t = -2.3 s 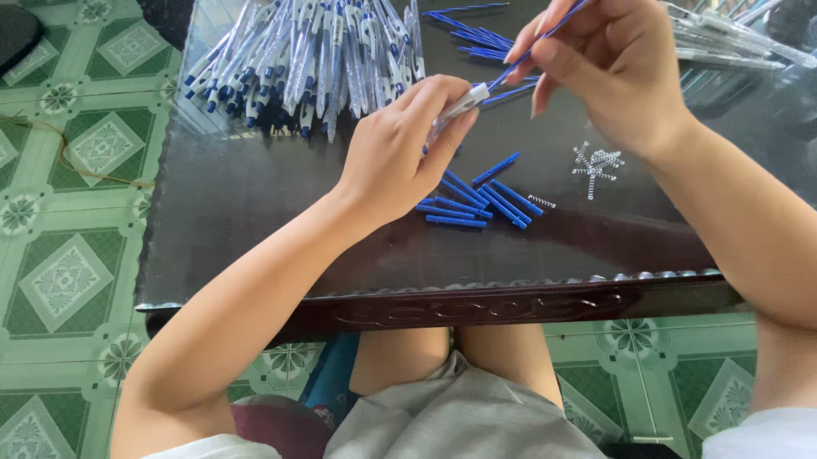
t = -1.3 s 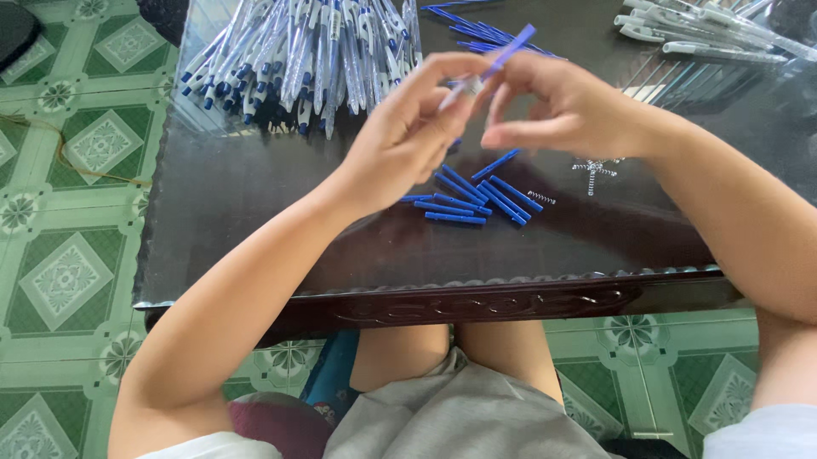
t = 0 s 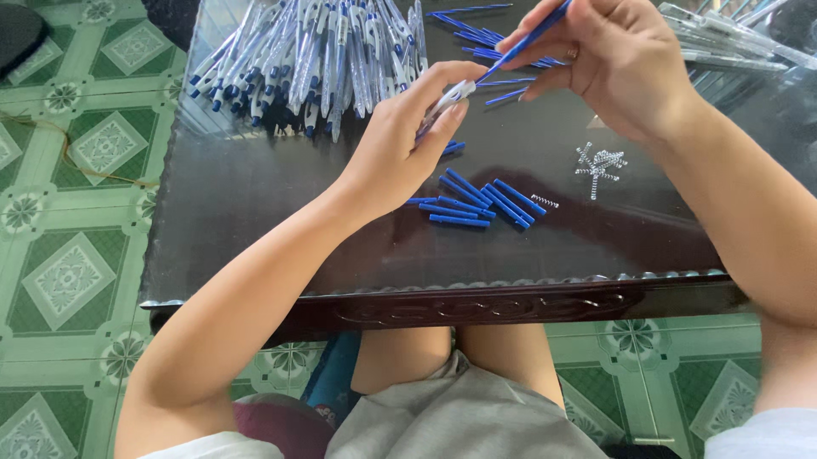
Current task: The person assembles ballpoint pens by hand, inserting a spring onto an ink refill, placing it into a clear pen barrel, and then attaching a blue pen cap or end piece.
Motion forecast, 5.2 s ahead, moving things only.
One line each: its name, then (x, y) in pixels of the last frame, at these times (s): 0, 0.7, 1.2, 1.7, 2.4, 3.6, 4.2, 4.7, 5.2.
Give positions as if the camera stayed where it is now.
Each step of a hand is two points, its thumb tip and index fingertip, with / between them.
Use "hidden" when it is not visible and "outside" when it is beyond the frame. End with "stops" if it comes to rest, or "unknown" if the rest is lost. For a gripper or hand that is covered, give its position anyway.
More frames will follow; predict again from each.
clear pen barrel: (443, 107) (458, 127) (419, 133) hidden hidden hidden hidden hidden hidden
blue pen end piece: (535, 33) (499, 106) hidden hidden hidden hidden hidden hidden hidden
clear pen barrel: (728, 60) (728, 60) (728, 60) (728, 60) hidden (516, 111) (495, 101) (492, 87) (470, 101)
small metal spring: (545, 201) (545, 201) (545, 201) (545, 201) (545, 201) (538, 59) hidden hidden hidden
blue ink refill: (513, 94) (513, 94) (513, 94) (513, 94) (513, 94) (513, 94) (513, 94) (503, 103) (542, 39)
left hand: (463, 107)/(487, 80) (473, 130)/(478, 69) (476, 119)/(478, 122) (333, 28)/outside (462, 87)/(448, 49) (479, 132)/(485, 113) (475, 120)/(482, 103) (466, 108)/(476, 101) (466, 109)/(443, 123)
right hand: (565, 7)/(528, 31) (499, 104)/(504, 99) (494, 96)/(517, 148) (654, 27)/(653, 22) unknown

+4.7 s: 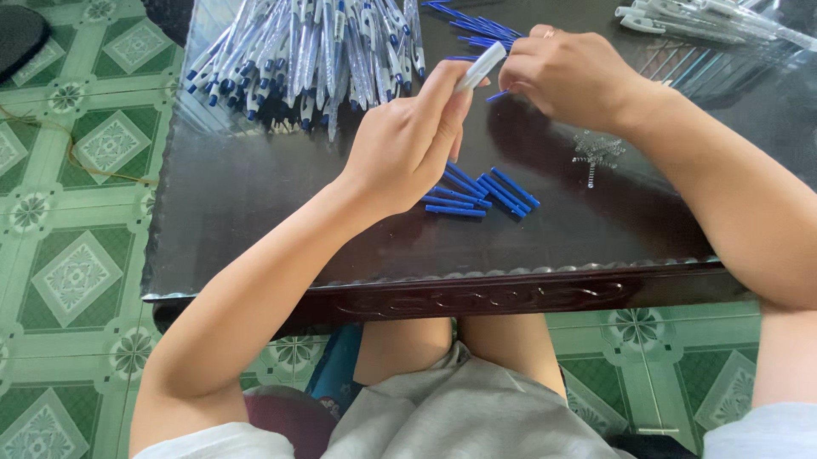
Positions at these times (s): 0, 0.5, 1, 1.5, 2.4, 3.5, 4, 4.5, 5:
clear pen barrel: (474, 74) (454, 89) (457, 96) (439, 95) (452, 101) (445, 101) (398, 129) (422, 118) (450, 116)
blue ink refill: (500, 94) (534, 26) (527, 39) (483, 52) (495, 75) hidden hidden hidden hidden
blue pen end piece: (507, 193) (507, 193) (507, 193) (507, 193) (545, 27) (501, 70) (498, 84) (496, 98) hidden
left hand: (462, 100)/(472, 92) (461, 101)/(439, 115) (467, 105)/(443, 114) (460, 94)/(478, 77) (462, 107)/(478, 89) (462, 102)/(473, 61) (474, 113)/(508, 97) (471, 114)/(472, 88) (475, 131)/(476, 81)
right hand: (519, 83)/(510, 86) outside/(562, 9) outside/(561, 21) (500, 136)/(498, 111) (560, 7)/(554, 4) (509, 66)/(509, 58) (485, 100)/(520, 139) (504, 77)/(506, 116) (511, 94)/(519, 103)

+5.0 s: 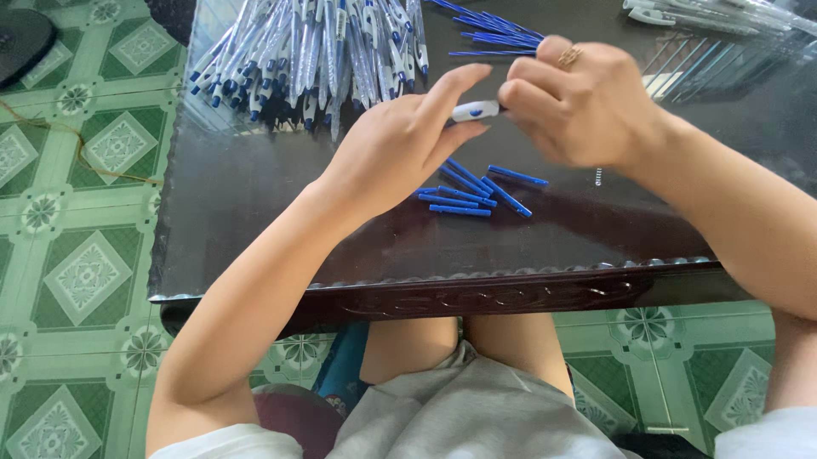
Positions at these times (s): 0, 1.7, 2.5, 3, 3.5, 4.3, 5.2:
clear pen barrel: (687, 22) (661, 22) (513, 88) (494, 113) (498, 116) stops
small metal spring: hidden hidden hidden (587, 135) (587, 136) (591, 115) (585, 111)
left hand: (478, 129)/(479, 78) outside/(350, 5) (502, 109)/(493, 105) (484, 124)/(459, 132) (488, 129)/(460, 136) stops
right hand: (515, 91)/(524, 100) (670, 21)/(672, 11) (575, 114)/(556, 85) (595, 131)/(602, 135) (588, 126)/(591, 130) (590, 109)/(603, 124) (595, 103)/(591, 117)

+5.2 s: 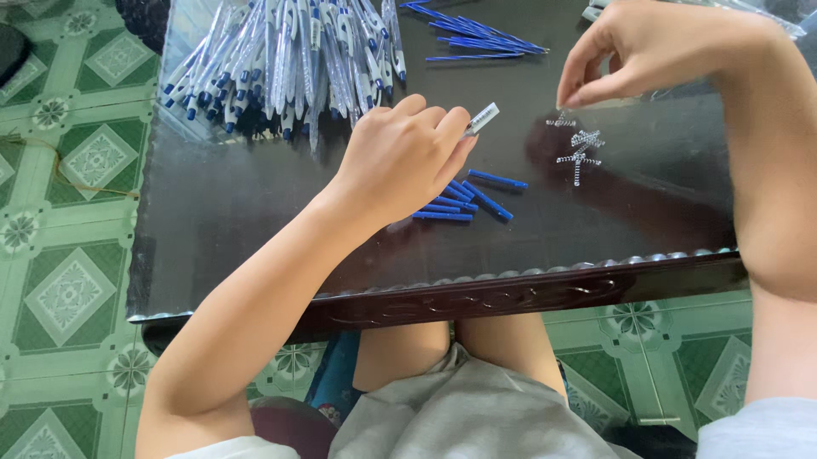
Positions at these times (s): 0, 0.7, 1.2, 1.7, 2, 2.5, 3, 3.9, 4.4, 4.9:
clear pen barrel: (477, 122) (480, 111) (472, 97) (459, 74) (465, 78) (462, 92) (459, 105) (421, 95) hidden hidden
small metal spring: (562, 112) (510, 80) hidden hidden hidden hidden hidden hidden hidden hidden
blue ink refill: (474, 57) (474, 57) (474, 57) (483, 71) (487, 77) (527, 15) (516, 36) (465, 62) (478, 72) (459, 61)
blue pen end piece: (498, 179) (498, 179) (498, 179) (498, 179) (498, 179) (498, 179) (498, 179) (515, 152) (524, 25) (506, 24)
left hand: (466, 135)/(440, 143) (469, 128)/(445, 131) (465, 113)/(442, 121) (455, 90)/(433, 96) (458, 96)/(436, 101) (457, 106)/(439, 109) (463, 112)/(453, 116) (442, 86)/(446, 97) (445, 97)/(440, 101) (436, 84)/(431, 91)
right hand: (571, 104)/(567, 117) (522, 68)/(521, 73) (493, 74)/(499, 70) (496, 77)/(472, 60) (503, 74)/(494, 64) outside/(566, 11) (508, 42)/(518, 45) (499, 124)/(467, 117) (535, 9)/(526, 8) (518, 17)/(515, 13)

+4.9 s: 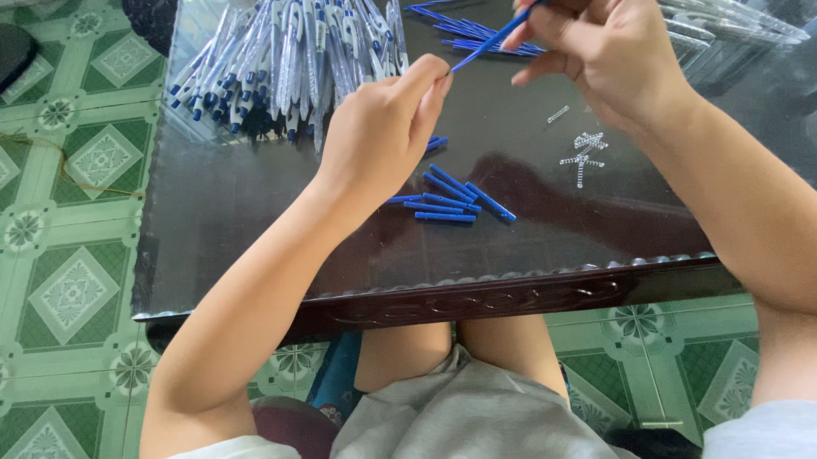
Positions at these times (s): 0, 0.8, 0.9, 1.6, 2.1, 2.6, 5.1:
clear pen barrel: hidden (644, 28) (644, 28) (630, 25) (625, 24) (531, 15) (386, 13)
left hand: (442, 84)/(437, 92) (471, 117)/(486, 40) (460, 112)/(485, 35) (310, 21)/outside (303, 35)/outside (420, 49)/(414, 23) (396, 19)/(424, 16)
right hand: (524, 18)/(521, 15) (490, 96)/(499, 97) (492, 82)/(524, 97) unknown

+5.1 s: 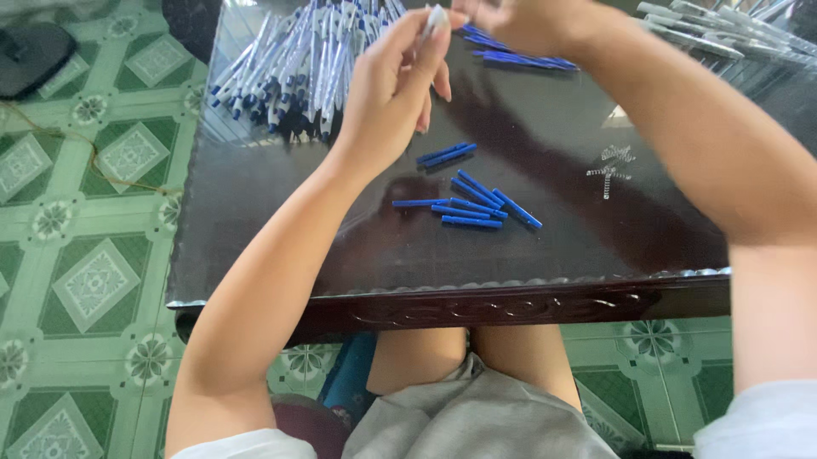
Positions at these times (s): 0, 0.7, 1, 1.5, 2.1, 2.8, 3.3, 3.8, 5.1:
clear pen barrel: (431, 28) (486, 93) (485, 107) (476, 106) (476, 104) (475, 100) (456, 98) (477, 85) (433, 135)
bunch of blue ink refills: hidden (525, 81) (540, 81) (562, 79) stops
blue ink refill: hidden hidden hidden (555, 45) (544, 56) (530, 59) (508, 62) (509, 63) hidden
left hand: (440, 34)/(464, 31) (503, 95)/(516, 100) (504, 111)/(504, 124) (496, 112)/(497, 110) (498, 107)/(512, 89) (495, 101)/(516, 78) (480, 94)/(501, 81) (468, 97)/(488, 74) (474, 117)/(521, 74)

